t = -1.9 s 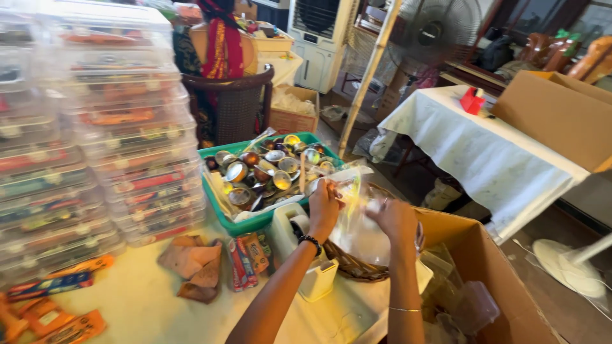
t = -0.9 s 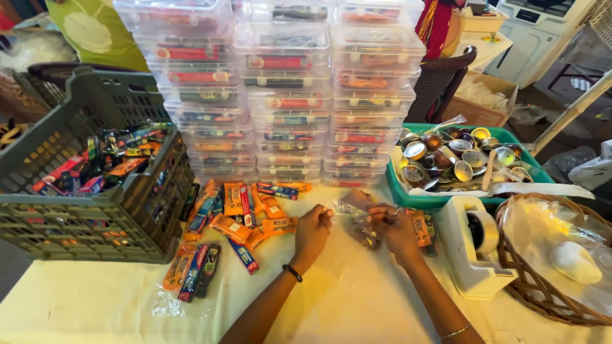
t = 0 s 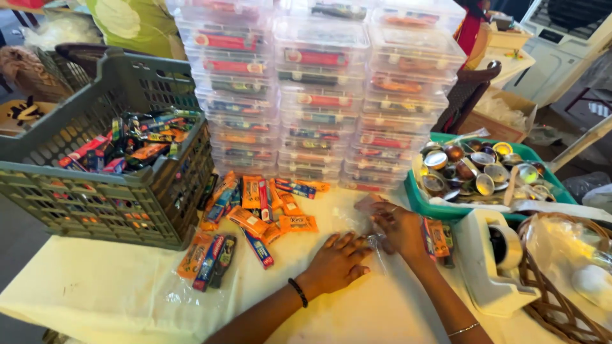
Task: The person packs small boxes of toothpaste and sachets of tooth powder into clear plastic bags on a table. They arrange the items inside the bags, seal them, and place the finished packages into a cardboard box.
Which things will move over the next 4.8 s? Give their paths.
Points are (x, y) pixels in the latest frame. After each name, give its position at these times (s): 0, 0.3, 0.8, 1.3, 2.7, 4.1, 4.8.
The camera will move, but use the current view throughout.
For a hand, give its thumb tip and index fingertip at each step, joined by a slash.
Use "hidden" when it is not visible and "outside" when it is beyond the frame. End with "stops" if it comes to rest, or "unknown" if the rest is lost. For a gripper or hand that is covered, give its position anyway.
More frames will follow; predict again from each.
clear plastic bag: (364, 235) (351, 229) (331, 221) (341, 202) (358, 218) (359, 219) (354, 216)
orange sachet: (297, 224) (294, 221) (336, 199) (379, 209) (371, 242) (373, 249) (360, 238)
left hand: (366, 272)/(371, 254) (359, 264)/(357, 242) (349, 245)/(342, 224) (355, 244)/(351, 219) (342, 251)/(349, 241) (347, 237)/(353, 222) (352, 239)/(356, 222)
right hand: (374, 218)/(376, 207) (308, 222)/(302, 206) (350, 205)/(345, 202) (390, 215)/(383, 211) (386, 233)/(382, 230) (384, 242)/(380, 239) (361, 243)/(373, 220)

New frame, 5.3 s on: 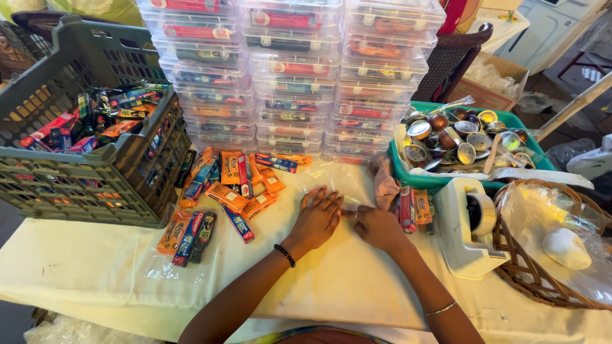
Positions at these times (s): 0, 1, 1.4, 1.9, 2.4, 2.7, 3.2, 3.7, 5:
clear plastic bag: (337, 191) (334, 195) (336, 199) (329, 195) (322, 192) (337, 196) (334, 195) (335, 194) (335, 200)
orange sachet: (336, 204) (320, 189) (318, 187) (315, 186) stops
red and blue toothpaste box: (276, 162) (276, 162) (276, 162) (276, 162) (285, 166) (356, 174) (373, 222) (357, 215) (349, 202)
left hand: (337, 214)/(340, 198) (341, 216)/(346, 205) (335, 206)/(338, 195) (341, 222)/(340, 201) (343, 232)/(344, 205) (339, 235)/(345, 203) (338, 222)/(344, 204) stops
right hand: (358, 225)/(343, 213) (333, 240)/(343, 232) (340, 236)/(339, 226) (301, 177)/(299, 173) (305, 171)/(309, 164) (383, 186)/(375, 174) (405, 211)/(396, 208) (367, 228)/(377, 224) (357, 223)/(369, 219)

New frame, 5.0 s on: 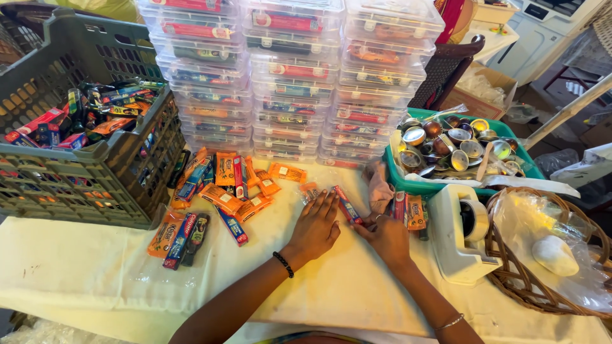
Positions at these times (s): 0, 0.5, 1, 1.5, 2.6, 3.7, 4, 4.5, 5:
clear plastic bag: (333, 204) (337, 212) (337, 221) stops
orange sachet: (310, 193) (326, 212) (330, 229) (329, 230) (322, 231) stops
red and blue toothpaste box: (346, 205) (340, 211) (336, 216) stops
red and blue toothpaste box: (239, 177) (239, 177) (239, 177) (239, 177) (239, 177) (239, 177) (247, 167) (291, 172) (267, 155)
left hand: (337, 225)/(335, 197) (313, 197)/(316, 188) (315, 202)/(320, 199) (317, 196)/(320, 203) (317, 198)/(320, 203) (288, 186)/(281, 169) (255, 185)/(249, 163) (283, 177)/(289, 162) (258, 164)/(261, 148)
right hand: (354, 227)/(366, 223) (353, 230)/(362, 224) (355, 230)/(359, 217) (358, 227)/(357, 215) (368, 241)/(365, 238) (371, 231)/(358, 221) (371, 230)/(360, 222) stops

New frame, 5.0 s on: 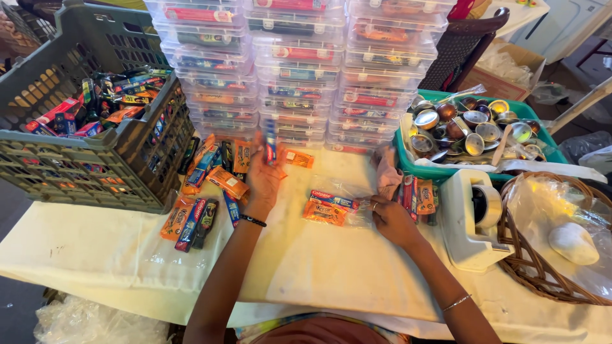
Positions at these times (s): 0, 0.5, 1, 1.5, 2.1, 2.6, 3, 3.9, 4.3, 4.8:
red and blue toothpaste box: (271, 140) hidden hidden hidden (227, 175) stops
black and green sachet: hidden hidden hidden hidden (254, 142) (338, 181) (370, 190) (367, 196) (359, 192) (356, 194)
left hand: (262, 149)/(265, 134) (270, 156)/(272, 129) (248, 160)/(229, 149) (248, 162)/(234, 144) (256, 154)/(251, 135) (327, 185)/(323, 173) (344, 207)/(343, 185) (316, 182)/(319, 171) stops
right hand: (376, 215)/(369, 209) (375, 216)/(365, 206) (375, 216)/(359, 201) (374, 216)/(368, 209) (372, 216)/(364, 206) (386, 204)/(374, 195) (385, 198)/(386, 189) (386, 199)/(383, 190) (384, 200)/(383, 189) (379, 206)/(379, 197)

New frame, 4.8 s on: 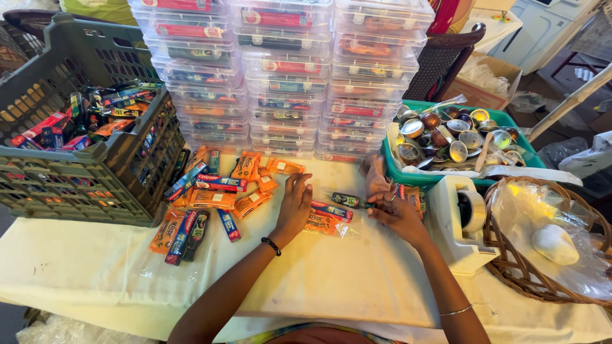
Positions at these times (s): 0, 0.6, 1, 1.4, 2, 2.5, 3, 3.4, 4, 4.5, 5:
black and green sachet: (348, 201) (347, 201) (344, 202) (339, 203) (338, 200) (338, 200) (338, 200) (338, 200) (330, 199) (339, 202) (327, 198)
left hand: (309, 186)/(312, 176) (308, 186)/(311, 175) (308, 186)/(310, 175) (307, 185)/(309, 175) (307, 185)/(309, 176) (307, 185)/(309, 176) (307, 185)/(308, 176) (305, 186)/(306, 176) (307, 185)/(306, 170) (332, 211)/(330, 188) (303, 193)/(298, 195)
right hand: (371, 212)/(371, 203) (368, 214)/(370, 205) (367, 210)/(367, 202) (363, 215)/(362, 203) (362, 215)/(361, 205) (362, 215)/(361, 205) (363, 215)/(361, 206) (366, 213)/(362, 204) (374, 212)/(363, 199) (382, 217)/(362, 201) (377, 207)/(379, 192)

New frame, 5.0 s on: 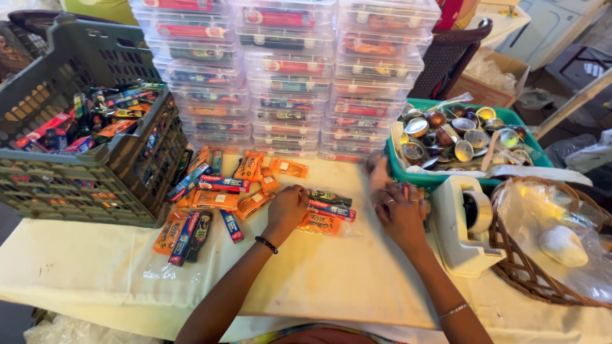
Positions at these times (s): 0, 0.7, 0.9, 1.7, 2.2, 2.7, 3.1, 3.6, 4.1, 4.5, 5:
clear plastic bag: (328, 213) (325, 220) (327, 215) (398, 284) (422, 275) stops
orange sachet: (319, 224) (315, 225) (319, 223) (379, 275) (408, 264) stops
red and blue toothpaste box: (331, 209) (335, 213) (325, 209) (400, 285) (428, 278) stops
black and green sachet: (330, 198) (321, 198) (319, 198) (410, 277) (442, 275) stops
pinkish-brown cloth: (381, 175) (299, 187) (270, 169) (267, 169) (327, 187) (353, 184) (372, 172) stops
left hand: (305, 193)/(301, 195) (287, 181)/(291, 173) (263, 165)/(257, 159) (266, 168)/(254, 153) (325, 202)/(327, 179) (360, 186)/(365, 169) (395, 182)/(392, 150) (383, 198)/(378, 170) (359, 223)/(362, 201) (359, 221)/(363, 206) (365, 223)/(371, 216)
right hand: (380, 207)/(382, 193) (345, 202)/(329, 189) (334, 195)/(335, 194) (430, 265)/(426, 279) (474, 270)/(476, 275) (519, 239)/(535, 217) (530, 235)/(529, 225) (537, 238)/(535, 233) (532, 233)/(540, 229) (581, 200)/(586, 201) (577, 211)/(585, 216)

